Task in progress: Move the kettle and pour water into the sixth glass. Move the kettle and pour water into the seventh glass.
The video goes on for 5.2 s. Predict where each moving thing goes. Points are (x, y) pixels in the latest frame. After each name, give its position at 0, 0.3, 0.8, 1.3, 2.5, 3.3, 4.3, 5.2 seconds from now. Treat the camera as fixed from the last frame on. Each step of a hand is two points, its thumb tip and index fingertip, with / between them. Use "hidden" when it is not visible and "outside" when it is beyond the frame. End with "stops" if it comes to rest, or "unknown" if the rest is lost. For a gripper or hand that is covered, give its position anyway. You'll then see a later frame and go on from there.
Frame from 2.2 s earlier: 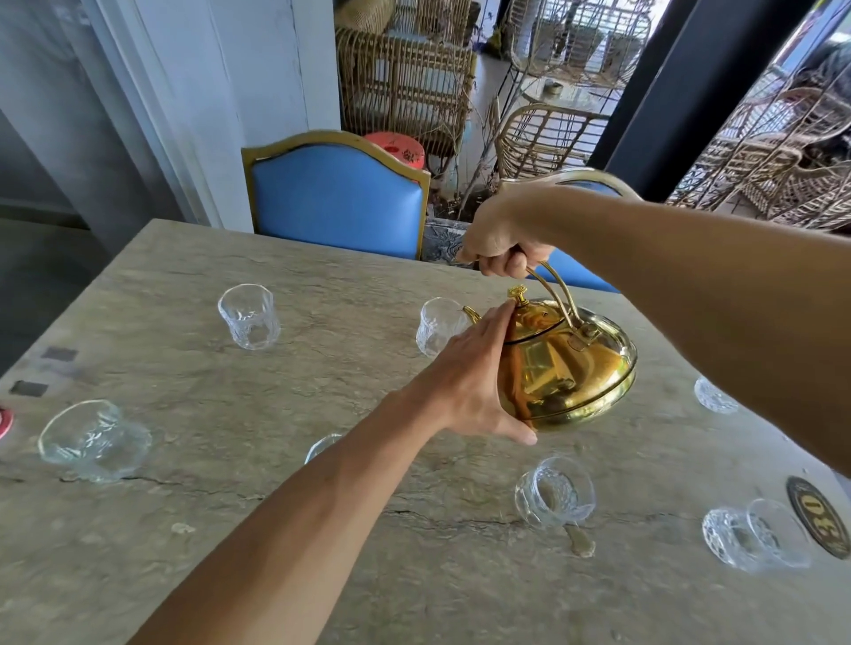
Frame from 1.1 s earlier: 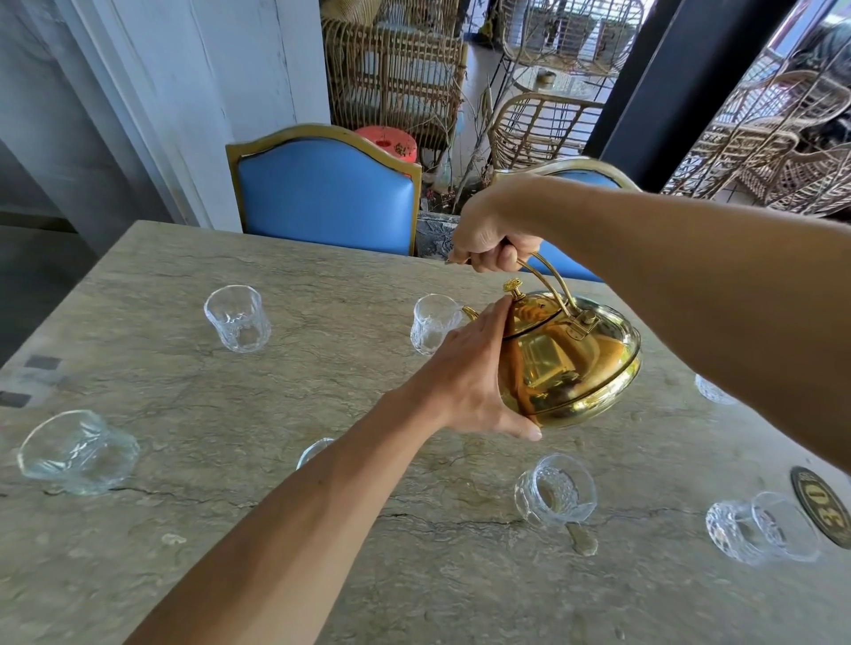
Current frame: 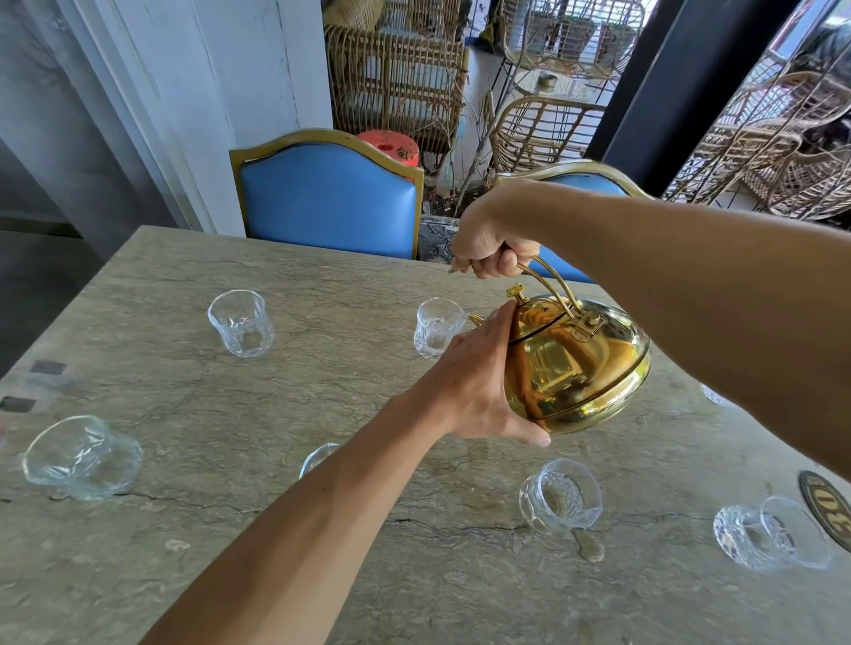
golden metal kettle: (572, 363) (573, 362) (571, 363) (563, 365) (282, 488) (110, 558) (145, 515) (130, 513)
left hand: (553, 442)/(526, 313) (553, 442)/(527, 311) (551, 443)/(527, 313) (539, 445)/(521, 299) (265, 614)/(216, 346) outside/(36, 453) outside/(67, 453) outside/(71, 457)
right hand: (468, 262)/(464, 279) (466, 262)/(463, 280) (471, 260)/(459, 278) (474, 250)/(469, 268) (104, 262)/(86, 252) outside outside outside

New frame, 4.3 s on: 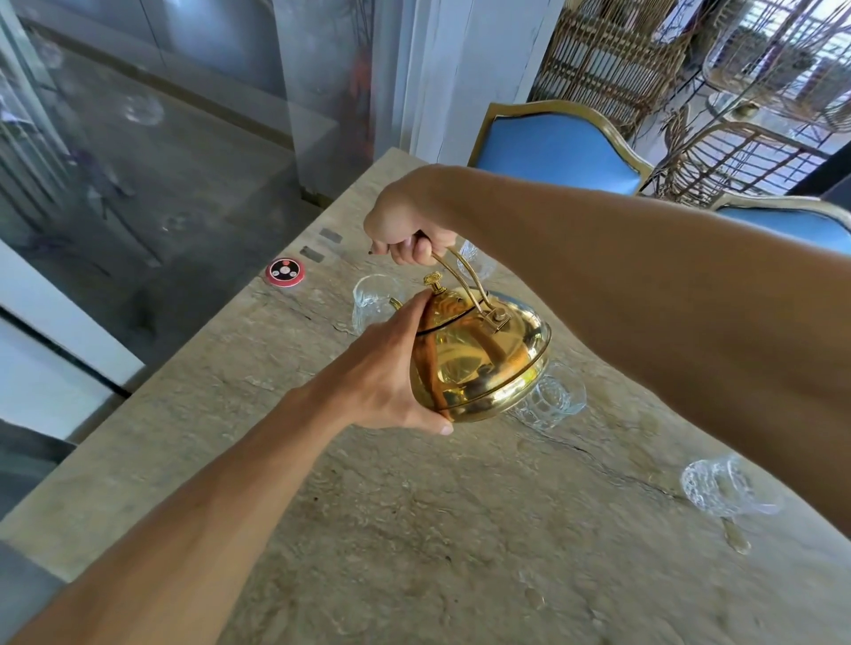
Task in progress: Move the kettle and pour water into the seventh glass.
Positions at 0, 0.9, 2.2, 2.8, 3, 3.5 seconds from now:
golden metal kettle: (475, 355) (475, 349) (478, 344) (471, 348) (480, 346) (575, 296)
left hand: (453, 430)/(442, 294) (456, 427)/(450, 297) (458, 420)/(451, 297) (453, 427)/(447, 295) (461, 426)/(455, 286) (541, 375)/(545, 218)
right hand: (391, 245)/(374, 252) (385, 251)/(375, 268) (385, 247)/(380, 263) (391, 233)/(375, 254) (414, 225)/(406, 240) (513, 162)/(525, 154)

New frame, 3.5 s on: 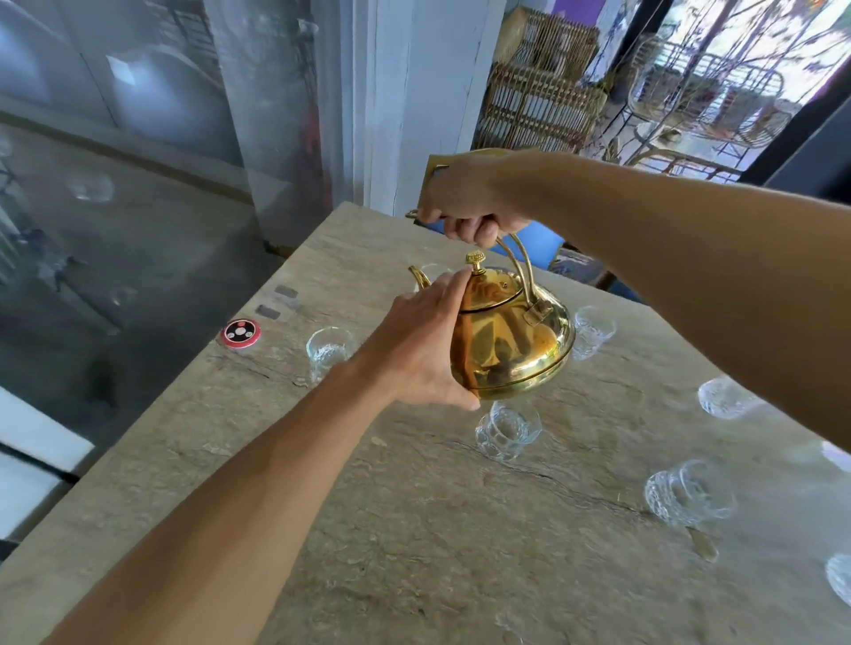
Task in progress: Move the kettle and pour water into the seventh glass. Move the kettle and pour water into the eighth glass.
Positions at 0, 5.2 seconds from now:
golden metal kettle: (504, 334) (524, 304)
left hand: (483, 412)/(470, 265) (512, 364)/(491, 263)
right hand: (433, 219)/(439, 213) (446, 229)/(443, 242)

